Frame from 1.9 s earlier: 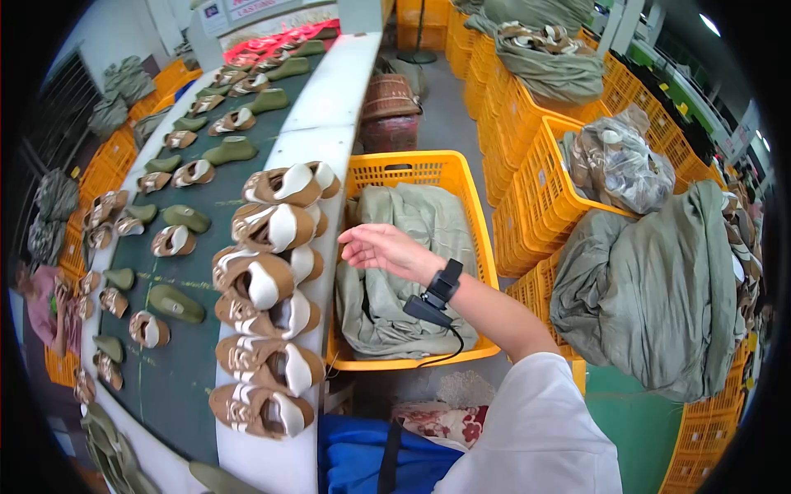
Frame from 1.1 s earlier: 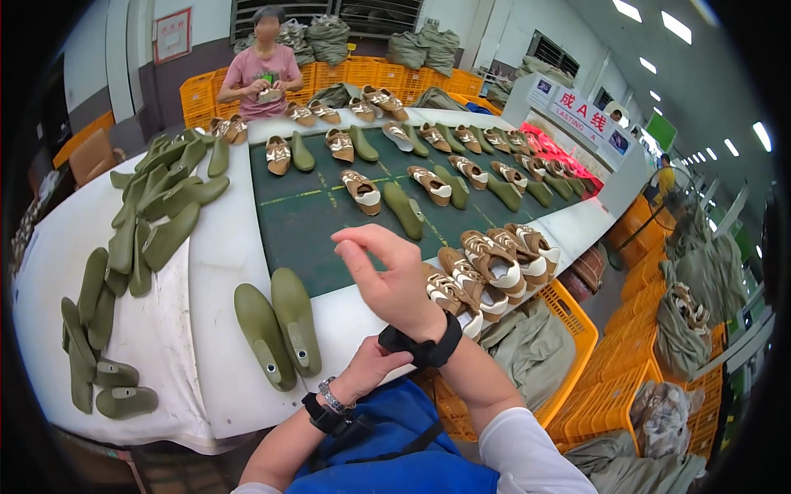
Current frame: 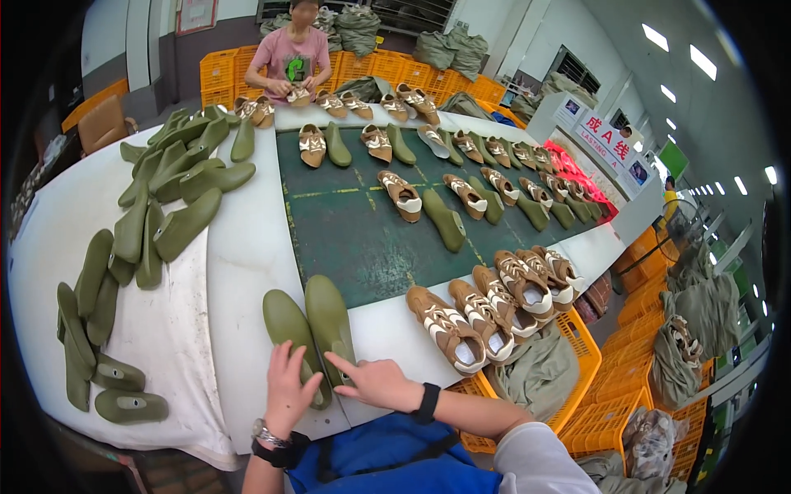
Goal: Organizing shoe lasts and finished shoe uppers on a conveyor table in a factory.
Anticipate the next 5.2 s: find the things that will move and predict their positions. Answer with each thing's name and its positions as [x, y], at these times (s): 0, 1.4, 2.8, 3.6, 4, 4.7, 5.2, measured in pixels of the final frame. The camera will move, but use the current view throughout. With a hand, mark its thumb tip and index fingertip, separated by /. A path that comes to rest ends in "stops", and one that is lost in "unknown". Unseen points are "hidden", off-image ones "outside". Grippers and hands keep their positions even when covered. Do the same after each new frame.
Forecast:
green shoe last: [330, 325] [401, 229] stops
green shoe last: [294, 342] [300, 345] [295, 343] [314, 350] [314, 350] [292, 347] [298, 348]
brown and white shoe upper: [446, 329] [440, 329] [358, 197] stops
green shoe last: [131, 406] [131, 406] [131, 406] [131, 406] [131, 406] [129, 411] [157, 412]
left hand: [314, 376]/[301, 349] [301, 374]/[301, 362] [296, 374]/[295, 363] [499, 427]/[502, 408] [361, 395]/[366, 407] [140, 418]/[119, 401] [168, 409]/[157, 406]
right hand: [340, 389]/[332, 355] [478, 371]/[481, 364] [322, 267]/[309, 259] [503, 29]/[494, 38] [461, 273]/[449, 260] [303, 381]/[292, 360] [313, 377]/[302, 357]

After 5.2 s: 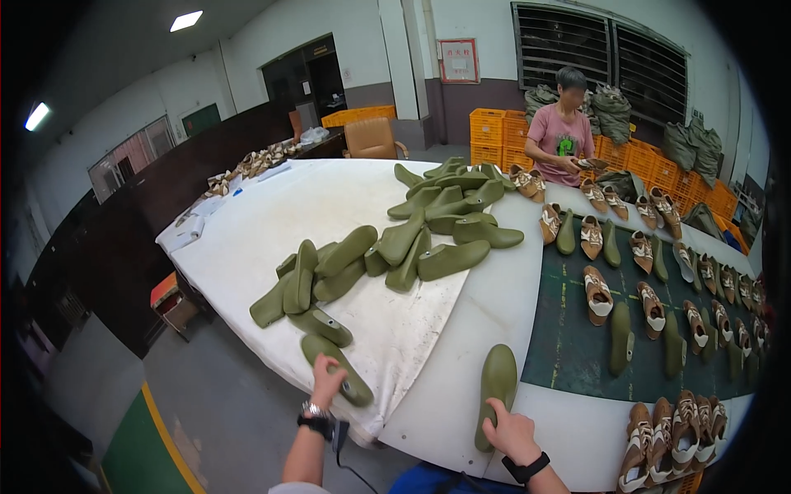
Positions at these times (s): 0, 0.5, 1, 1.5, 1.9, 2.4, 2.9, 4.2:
green shoe last: [496, 394] [495, 392] [512, 382] [559, 337] [573, 328] [590, 337] stops
brown and white shoe upper: [635, 447] [635, 447] [635, 447] [635, 447] [635, 447] [635, 447] [638, 445] [558, 289]
green shoe last: [336, 369] [434, 382] [472, 368] [477, 373] [481, 373] [477, 376] [475, 375] [480, 368]
left hand: [347, 374]/[339, 366] [440, 395]/[440, 387] [468, 382]/[473, 380] [466, 390]/[469, 388] [464, 380]/[468, 378] [457, 380]/[462, 379] [458, 381]/[464, 378] [468, 390]/[471, 388]
right hand: [489, 421]/[492, 403] [486, 421]/[490, 402] [498, 406]/[501, 390] [546, 350]/[550, 333] [549, 357]/[555, 331] [657, 426]/[658, 405] [617, 493]/[630, 478] [545, 336]/[543, 312]

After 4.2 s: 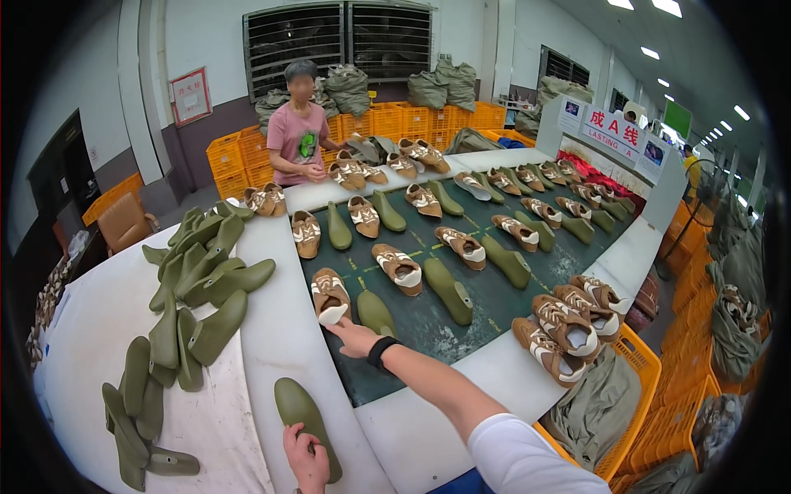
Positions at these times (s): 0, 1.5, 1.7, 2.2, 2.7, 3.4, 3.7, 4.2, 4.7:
brown and white shoe upper: [330, 298] [352, 292] stops
green shoe last: [305, 426] [322, 421] stops
green shoe last: [172, 462] [183, 462] [206, 468] [280, 436] stops
green shoe last: [164, 337] [164, 337] [164, 337] [164, 337] [164, 337] [164, 337] [166, 336] [213, 444] [257, 438]
left hand: [315, 448]/[315, 445] [174, 456]/[161, 456] [211, 473]/[199, 467] [298, 455]/[292, 435] [309, 463]/[301, 439] [190, 390]/[171, 376] [207, 379]/[179, 371] [226, 486]/[194, 460] [275, 471]/[242, 441]
right hand: [346, 349]/[330, 329] [499, 427]/[494, 408] stops

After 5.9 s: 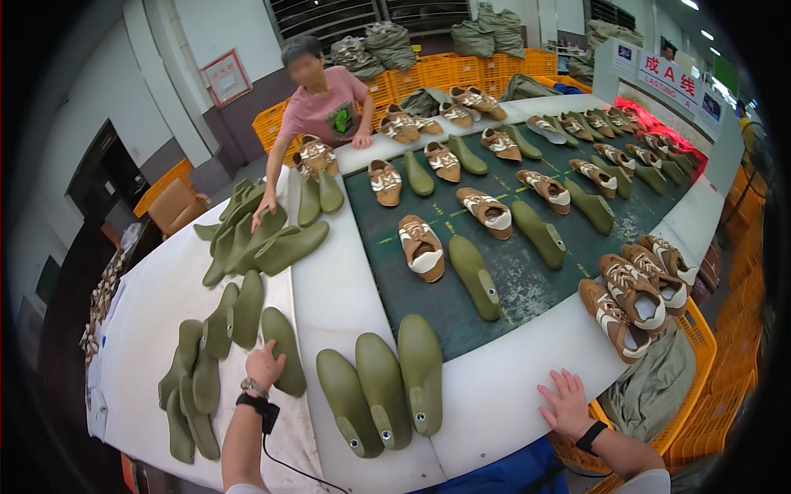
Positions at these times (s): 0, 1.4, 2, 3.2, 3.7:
green shoe last: [283, 351] [306, 387] stops
green shoe last: [292, 248] [292, 248] [290, 255] [335, 297] [335, 297]
green shoe last: [220, 321] [220, 321] hidden [221, 324] [288, 294]
left hand: [283, 358]/[272, 342] [257, 302]/[253, 290] [280, 264]/[265, 262] [214, 351]/[205, 343] [279, 308]/[273, 307]

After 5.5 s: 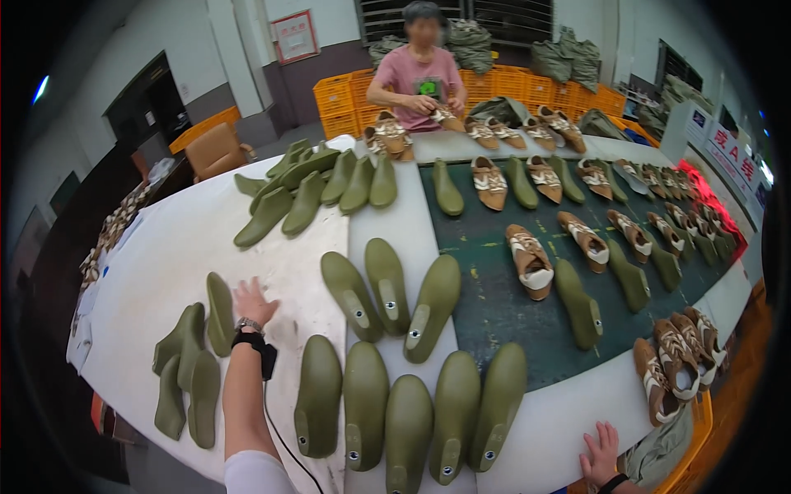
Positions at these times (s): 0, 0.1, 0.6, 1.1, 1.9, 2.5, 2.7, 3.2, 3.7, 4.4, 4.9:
green shoe last: [220, 314] [219, 299] [223, 312] [301, 296] stops
green shoe last: [204, 398] [204, 398] [204, 398] [204, 398] [204, 398] [207, 378] [208, 379] [241, 395] [284, 404] stops
green shoe last: [192, 347] [192, 347] [192, 347] [192, 347] [192, 347] [192, 347] [192, 347] [192, 347] [192, 347] [203, 343] [273, 302]
left hand: [274, 305]/[252, 278] [243, 325]/[212, 301] [233, 335]/[214, 321] [293, 322]/[277, 296] [184, 429]/[254, 322] [216, 403]/[190, 384] [216, 404]/[192, 384] [237, 404]/[228, 384] [214, 388]/[192, 371] [218, 377]/[184, 361] [240, 320]/[248, 322]

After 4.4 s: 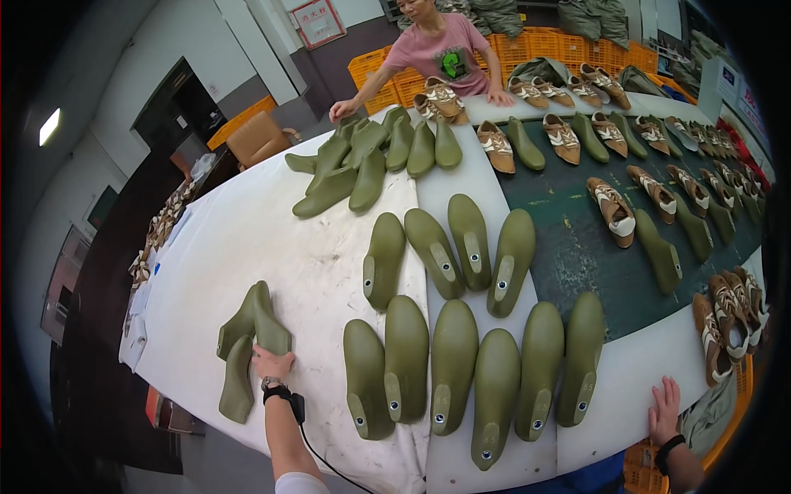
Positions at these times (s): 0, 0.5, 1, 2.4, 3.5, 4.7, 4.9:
green shoe last: [581, 358] [581, 358] [581, 358] [581, 358] [584, 356] [640, 272] [656, 283]
green shoe last: [271, 324] [346, 272] [346, 272] [346, 272] [346, 272] hidden hidden
green shoe last: [236, 380] [236, 380] [241, 364] [313, 349] [313, 349] hidden hidden
green shoe last: [239, 322] [239, 322] [239, 322] [252, 299] [331, 293] hidden hidden
left hand: [287, 357]/[250, 345] [312, 295]/[318, 297] [250, 390]/[224, 377] [258, 327]/[249, 326] [423, 432]/[425, 404] [526, 412]/[511, 382] [521, 412]/[507, 385]
right hand: [652, 415]/[655, 394] [648, 415]/[652, 394] [649, 412]/[653, 390] [645, 410]/[649, 388] [563, 414]/[579, 363] [634, 305]/[630, 284] [704, 333]/[705, 323]

